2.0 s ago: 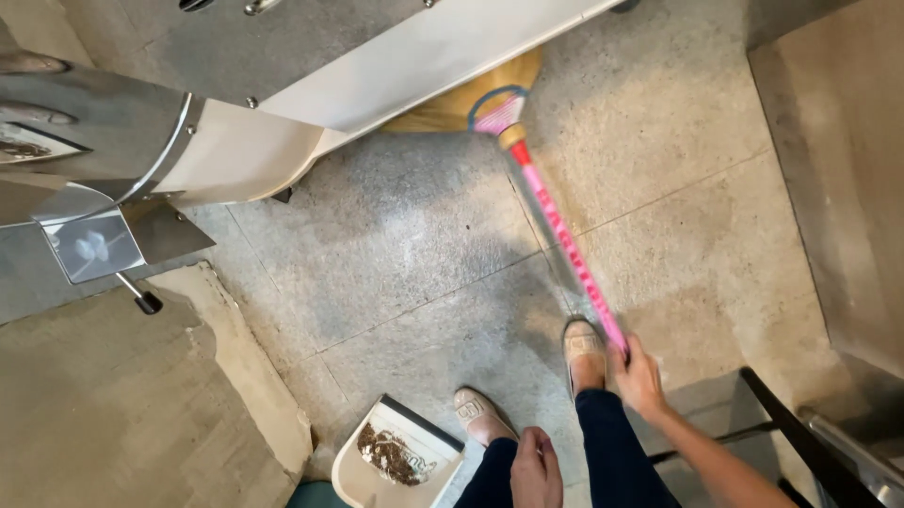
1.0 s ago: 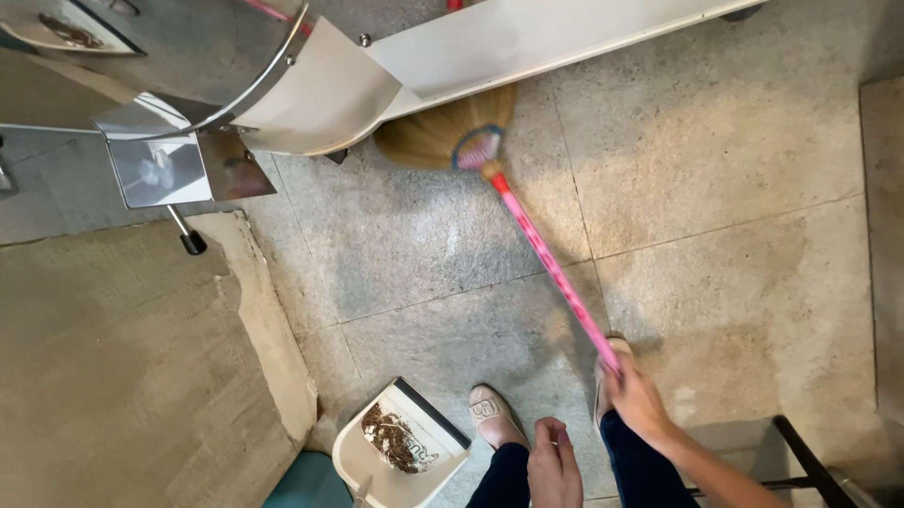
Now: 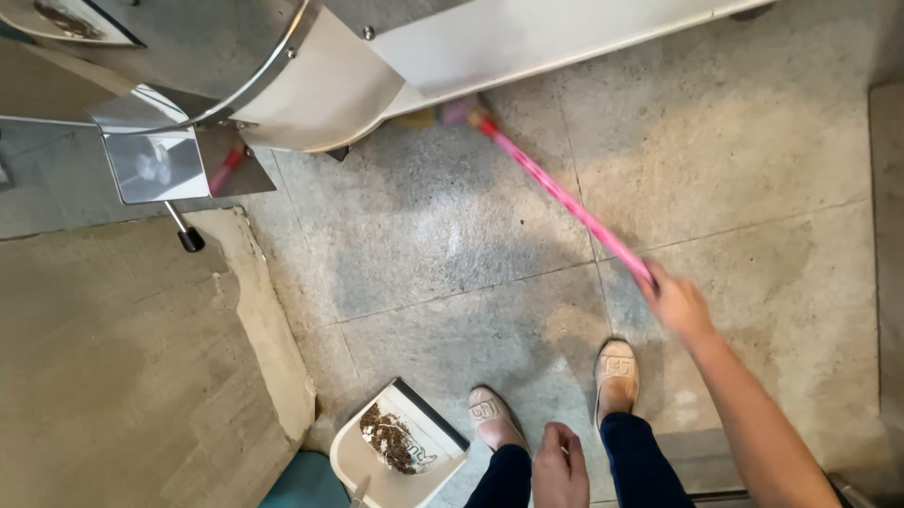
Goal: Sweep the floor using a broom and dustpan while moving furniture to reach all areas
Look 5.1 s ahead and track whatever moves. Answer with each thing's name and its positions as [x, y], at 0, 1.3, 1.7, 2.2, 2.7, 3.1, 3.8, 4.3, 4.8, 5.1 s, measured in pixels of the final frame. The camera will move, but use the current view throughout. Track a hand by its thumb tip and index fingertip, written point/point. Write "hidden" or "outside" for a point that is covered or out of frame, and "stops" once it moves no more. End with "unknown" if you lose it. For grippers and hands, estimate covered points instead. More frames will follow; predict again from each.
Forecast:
straw broom with pink handle: [493, 133] [568, 192] [731, 270] [557, 373] [142, 379] outside outside [628, 465] outside outside
white long-handled dustpan: [397, 444] [397, 444] [397, 444] [397, 444] [397, 444] [379, 463] [418, 498] [396, 451] [405, 463] [402, 442]
left hand: [572, 434]/[573, 436] [544, 412]/[540, 396] outside outside outside outside outside outside outside outside
right hand: [640, 278]/[645, 267] [650, 414]/[653, 375] outside outside outside outside outside outside outside outside

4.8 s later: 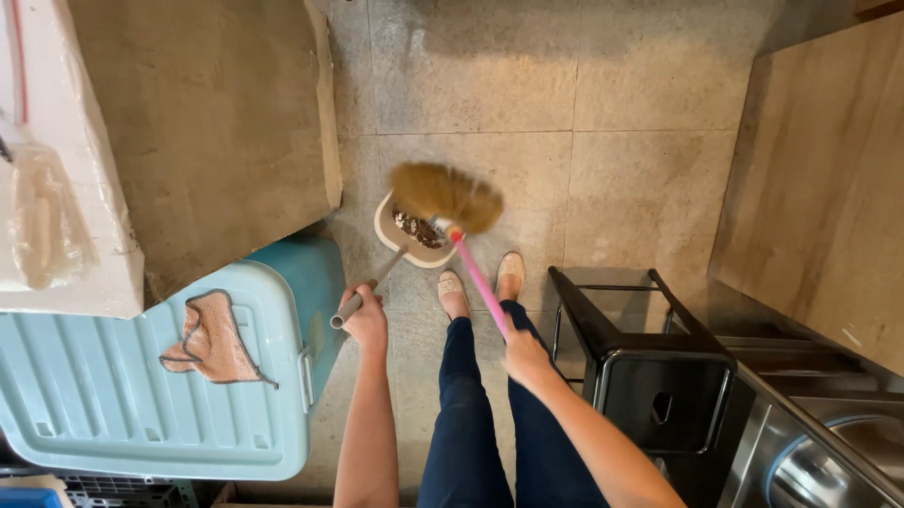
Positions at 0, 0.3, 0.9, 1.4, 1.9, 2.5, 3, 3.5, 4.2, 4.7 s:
straw broom with pink handle: [458, 238] [548, 224] [418, 263] [578, 169] [383, 267] [376, 174] [381, 398] [391, 387] [386, 494] [299, 482]
white long-handled dustpan: [415, 231] [417, 217] [389, 243] [377, 271] [383, 281] [385, 332] [395, 353] [400, 399] [428, 424] [455, 420]
left hand: [361, 288]/[371, 287] [342, 303]/[348, 297] [322, 320]/[328, 313] [309, 384]/[312, 373] [317, 384]/[318, 376] [352, 477]/[351, 468] [360, 499]/[361, 489] outside outside outside
right hand: [508, 350]/[503, 316] [605, 399]/[610, 355] [467, 384]/[469, 343] [564, 263]/[575, 239] [456, 354]/[443, 328] [455, 273]/[447, 234] [507, 432]/[473, 406] [477, 426]/[466, 399] [437, 477]/[419, 463] [360, 455]/[344, 449]

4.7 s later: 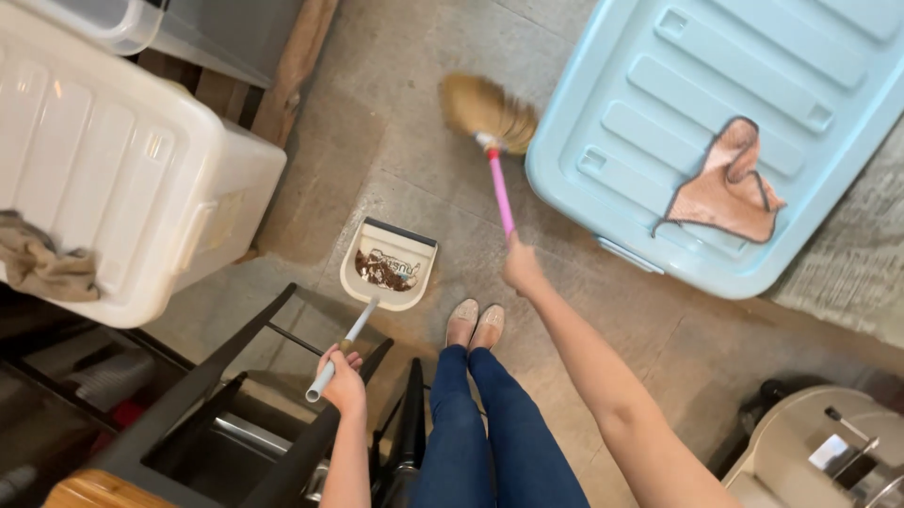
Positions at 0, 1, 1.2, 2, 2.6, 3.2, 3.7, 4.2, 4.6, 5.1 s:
straw broom with pink handle: [493, 155] [388, 133] [381, 246] [317, 143] [409, 332] [424, 356] [349, 296] [437, 366] [402, 155] outside
white long-handled dustpan: [388, 265] [368, 312] [372, 313] [377, 351] [389, 363] [419, 375] [432, 380] [422, 378] [342, 307] [332, 56]
left hand: [337, 353]/[336, 344] [389, 417]/[390, 406] [393, 405]/[395, 396] [437, 430]/[436, 422] [440, 432]/[438, 421] [479, 448]/[476, 440] [501, 457]/[497, 449] [482, 468]/[480, 456] [411, 443]/[410, 434] [289, 232]/[297, 227]
right hand: [510, 267]/[512, 239] [463, 211]/[451, 191] [482, 282]/[454, 265] [397, 188]/[390, 174] [548, 296]/[499, 291] [531, 325]/[496, 320] [466, 288]/[432, 274] [570, 297]/[532, 290] [535, 196]/[528, 189] [536, 90]/[544, 83]

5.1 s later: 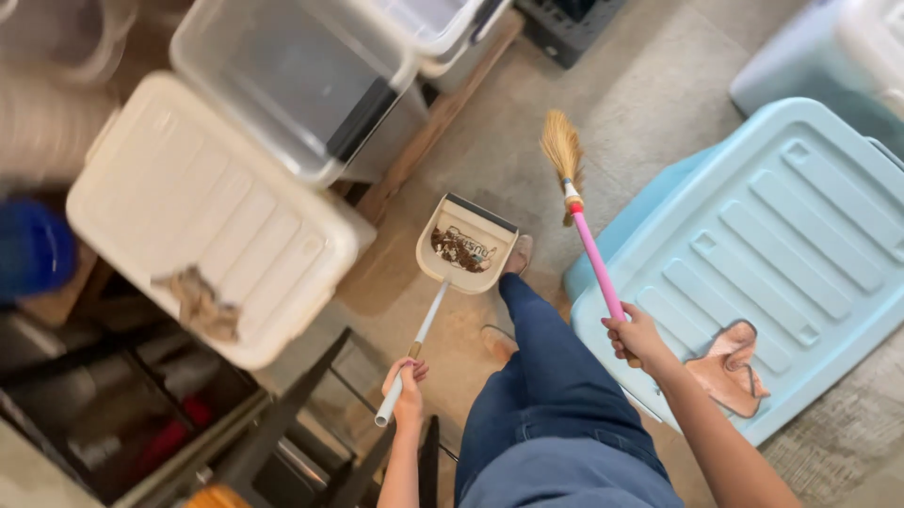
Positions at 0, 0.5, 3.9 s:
straw broom with pink handle: [576, 210] [625, 221] outside
white long-handled dustpan: [465, 246] [586, 93] outside
left hand: [411, 365]/[416, 361] [508, 122]/[515, 131] outside
right hand: [603, 318]/[609, 306] [620, 296]/[613, 298] outside

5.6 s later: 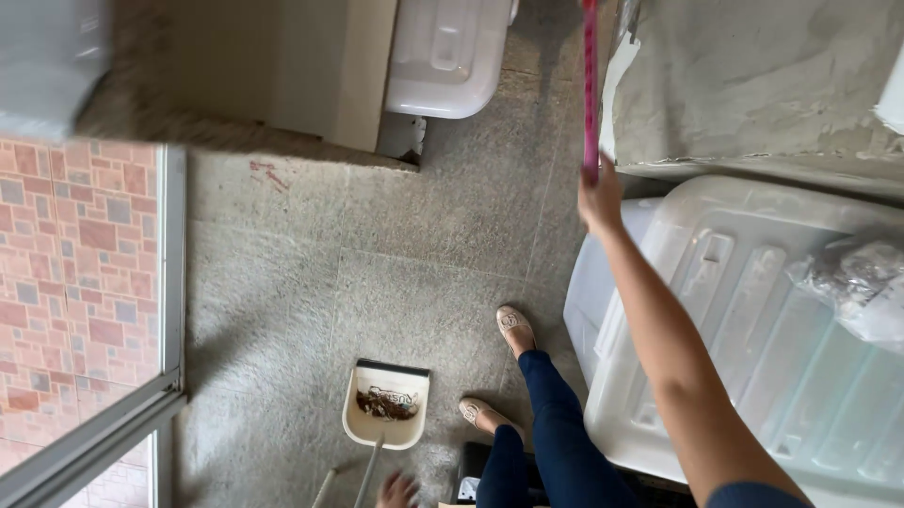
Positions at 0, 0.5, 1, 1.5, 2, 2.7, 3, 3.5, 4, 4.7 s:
straw broom with pink handle: [590, 28] [525, 209] [500, 120] [528, 236] [400, 323] [348, 357] [378, 381] [316, 429] [353, 384] [430, 346]
white long-handled dustpan: [386, 405] [386, 405] [386, 405] [386, 405] [386, 405] [363, 416] [341, 424] [324, 413] [318, 426] [309, 433]
left hand: [417, 455]/[417, 449] [466, 400]/[473, 403] [433, 477]/[439, 475] outside outside outside outside outside outside outside
right hand: [586, 171]/[597, 150] [524, 337]/[522, 326] [508, 240]/[499, 236] [576, 419]/[590, 384] [445, 429]/[443, 388] [432, 429]/[421, 394] [486, 507]/[475, 455] outside/[373, 479] [424, 478]/[418, 434] [488, 425]/[486, 408]

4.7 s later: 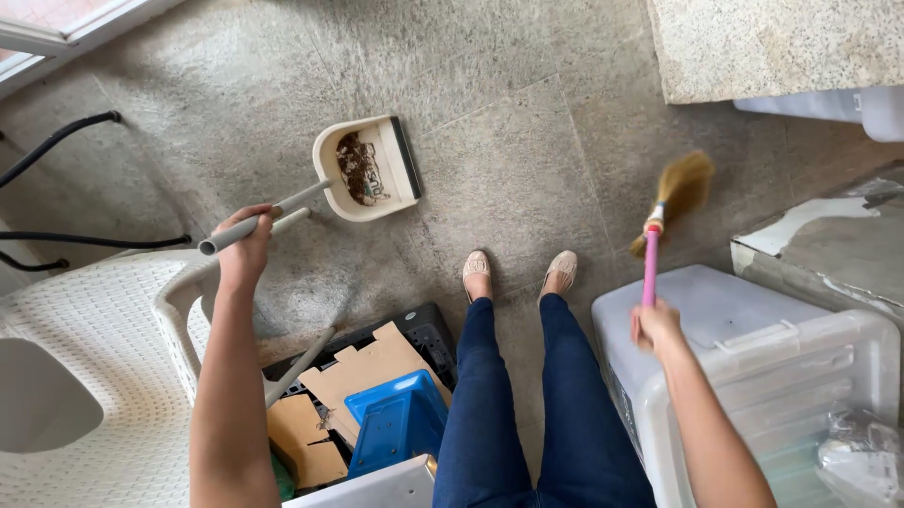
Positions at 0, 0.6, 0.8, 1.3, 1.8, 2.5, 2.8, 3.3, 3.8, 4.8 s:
straw broom with pink handle: [653, 233] [648, 79] [589, 71] outside outside outside [447, 51] [471, 145] [377, 264] [161, 58]
white long-handled dustpan: [366, 169] [364, 133] [367, 131] [367, 136] [366, 133] [384, 224] [378, 249] [378, 247] [384, 266] [437, 268]
left hand: [270, 219]/[275, 209] [277, 182]/[279, 171] [278, 175]/[279, 165] [280, 180]/[278, 172] [290, 197]/[288, 185] [348, 319]/[344, 313] [357, 345]/[354, 341] [346, 356]/[346, 346] [345, 379]/[345, 369] [474, 364]/[468, 358]
right hand: [630, 320]/[631, 308] [634, 214]/[650, 183] [613, 176]/[625, 147] outside [518, 50]/[479, 19] [587, 121]/[574, 76] [504, 159]/[503, 130] [609, 250]/[591, 205] [513, 307]/[492, 271] [281, 48]/[259, 37]

